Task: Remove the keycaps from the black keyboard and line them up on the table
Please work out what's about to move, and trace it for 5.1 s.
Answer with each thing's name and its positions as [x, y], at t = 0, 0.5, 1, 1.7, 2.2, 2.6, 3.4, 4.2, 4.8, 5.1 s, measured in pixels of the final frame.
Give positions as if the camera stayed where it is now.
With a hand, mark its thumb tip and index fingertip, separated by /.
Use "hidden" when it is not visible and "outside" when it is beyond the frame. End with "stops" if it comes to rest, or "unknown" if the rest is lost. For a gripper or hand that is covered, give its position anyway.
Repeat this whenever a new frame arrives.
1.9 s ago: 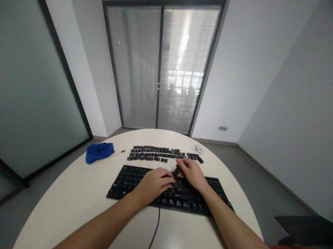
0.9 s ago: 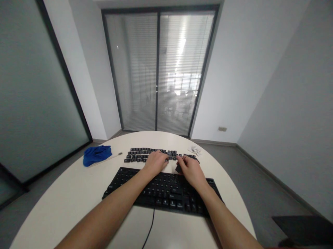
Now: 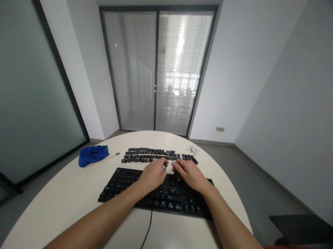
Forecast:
black keyboard: [161, 193] [156, 193] [152, 192] stops
wire keycap puller: [176, 174] [170, 179] [164, 185] [171, 177] [170, 177] [168, 177] [175, 168] [169, 173] [179, 162] [177, 161]
wide black keycap: hidden hidden hidden hidden hidden hidden [167, 184] [160, 175] [172, 166] [170, 163]
left hand: [165, 169]/[168, 166] [167, 200]/[172, 179] [164, 200]/[169, 183] [165, 197]/[169, 186] [165, 195]/[167, 191] [165, 193]/[168, 190] [164, 186]/[166, 184] [160, 177]/[161, 174] [160, 190]/[163, 179] [160, 190]/[163, 178]
right hand: [173, 163]/[174, 172] [166, 172]/[168, 180] [157, 188]/[161, 192] [166, 166]/[168, 175] [166, 165]/[169, 174] [165, 164]/[167, 175] [175, 155]/[174, 166] [162, 176]/[162, 174] [176, 167]/[176, 165] [175, 164]/[175, 162]

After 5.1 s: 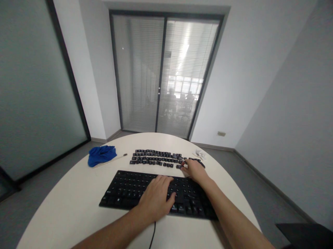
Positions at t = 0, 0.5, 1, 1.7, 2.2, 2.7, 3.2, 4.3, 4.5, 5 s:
black keyboard: [162, 194] [161, 195] [148, 191] [149, 190] [139, 189] stops
wire keycap puller: [186, 165] [187, 159] [195, 174] [183, 178] [184, 179] [184, 177] [185, 177] [182, 174] stops
left hand: [173, 193]/[175, 182] [171, 193]/[173, 180] [161, 181]/[158, 176] [179, 205]/[178, 182] [171, 198]/[175, 181] [179, 192]/[180, 187] [179, 192]/[178, 187] [176, 188]/[179, 183] [175, 188]/[178, 185] [174, 189]/[174, 176]
right hand: [184, 168]/[183, 166] [183, 157]/[184, 162] [187, 167]/[191, 173] [176, 178]/[184, 183] [177, 179]/[180, 186] [178, 174]/[179, 180] [178, 172]/[178, 179] [177, 167]/[177, 176] stops

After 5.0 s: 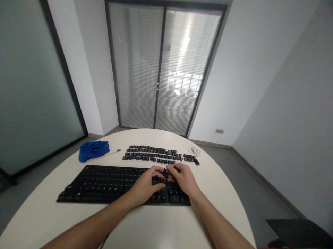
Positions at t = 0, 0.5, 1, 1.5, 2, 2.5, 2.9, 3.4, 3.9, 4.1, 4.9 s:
wire keycap puller: [171, 171] [171, 172] [171, 171] [171, 171] [174, 176] [193, 162] [194, 162] [190, 163] [180, 174] [178, 175] [174, 179]
small black keycap: [164, 174] [165, 180] [167, 182] [162, 177] [164, 180] [186, 163] stops
left hand: [164, 186]/[165, 173] [164, 182]/[166, 180] [166, 185]/[171, 181] [163, 176]/[160, 173] [166, 184]/[162, 172] [166, 193]/[169, 184] [165, 193]/[169, 185] [169, 197]/[171, 189] [167, 195]/[169, 188] [166, 195]/[169, 188] [168, 197]/[172, 188]
right hand: [166, 165]/[167, 173] [169, 161]/[169, 168] [170, 160]/[168, 168] [171, 166]/[165, 169] [166, 182]/[164, 180] [188, 164]/[187, 163] [189, 165]/[188, 163] [192, 154]/[184, 161] [176, 166]/[177, 174] [173, 168]/[175, 176] [166, 179]/[172, 184]

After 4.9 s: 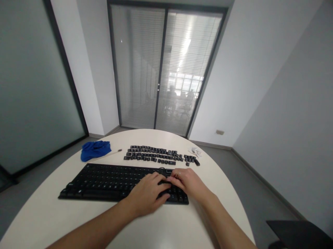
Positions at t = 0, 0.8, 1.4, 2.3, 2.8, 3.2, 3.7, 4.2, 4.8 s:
wire keycap puller: [174, 179] [179, 173] [180, 171] [175, 171] [172, 170] [172, 171] [174, 171] [172, 175] [199, 164]
small black keycap: hidden hidden hidden [163, 177] [165, 179] [165, 182] [162, 178] [163, 179] [192, 165]
left hand: [168, 197]/[172, 188] [168, 196]/[175, 185] [166, 189]/[168, 177] [164, 181]/[164, 173] [164, 183]/[168, 178] [164, 184]/[167, 182] [163, 180]/[161, 172] [166, 185]/[161, 172] [165, 185]/[164, 174]
right hand: [167, 179]/[173, 184] [175, 163]/[175, 172] [175, 165]/[173, 173] [166, 169]/[162, 174] [168, 164]/[168, 172] [169, 164]/[168, 171] [173, 163]/[169, 169] [164, 182]/[161, 179] [194, 165]/[194, 164]

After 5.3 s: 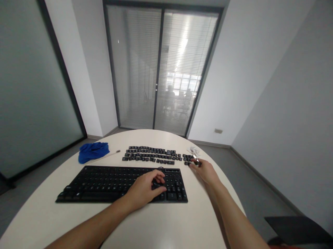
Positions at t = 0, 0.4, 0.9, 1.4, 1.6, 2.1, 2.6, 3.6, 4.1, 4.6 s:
wire keycap puller: [197, 163] [189, 163] [183, 171] [180, 175] [180, 173] [183, 169] [177, 170] [175, 169] [173, 168] [173, 169]
left hand: [164, 189]/[165, 178] [168, 201]/[176, 190] [168, 201]/[176, 191] [167, 201]/[176, 191] [167, 200]/[176, 191] [167, 195]/[173, 183] [165, 183]/[166, 178] [163, 181]/[164, 174] [163, 180]/[165, 178] [163, 181]/[164, 180]
right hand: [190, 163]/[191, 161] [188, 156]/[184, 161] [178, 166]/[181, 171] [170, 177]/[175, 179] [174, 171]/[176, 178] [176, 162]/[177, 170] [168, 167]/[167, 172] [168, 164]/[164, 167] [169, 162]/[165, 167] [171, 160]/[166, 166]

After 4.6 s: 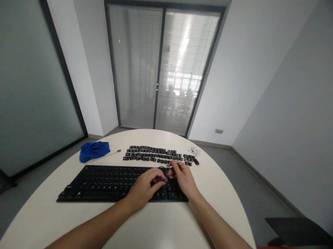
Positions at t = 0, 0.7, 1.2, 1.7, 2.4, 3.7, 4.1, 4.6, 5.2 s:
black keyboard: [126, 184] [126, 184] [126, 184] [126, 184] [126, 184] [134, 186] [165, 194] [177, 195] [187, 194]
wire keycap puller: [173, 169] [172, 174] [178, 173] [203, 162] [201, 163] [180, 177] [209, 182] [183, 161] [153, 178]
small black keycap: [165, 181] [162, 173] [169, 171] [196, 162] [194, 164] stops
left hand: [164, 181]/[165, 180] [162, 174]/[161, 171] [163, 176]/[162, 173] [162, 175]/[162, 174] [165, 181]/[165, 180] [147, 177]/[154, 173] [140, 174]/[146, 168] [136, 204]/[148, 174] [131, 202]/[146, 171]
right hand: [172, 160]/[167, 166] [165, 176]/[162, 170] [171, 174]/[168, 169] [197, 163]/[197, 162] [196, 166]/[196, 164] [175, 183]/[172, 179] [204, 190]/[201, 186] [180, 150]/[176, 160] [148, 171]/[149, 179]

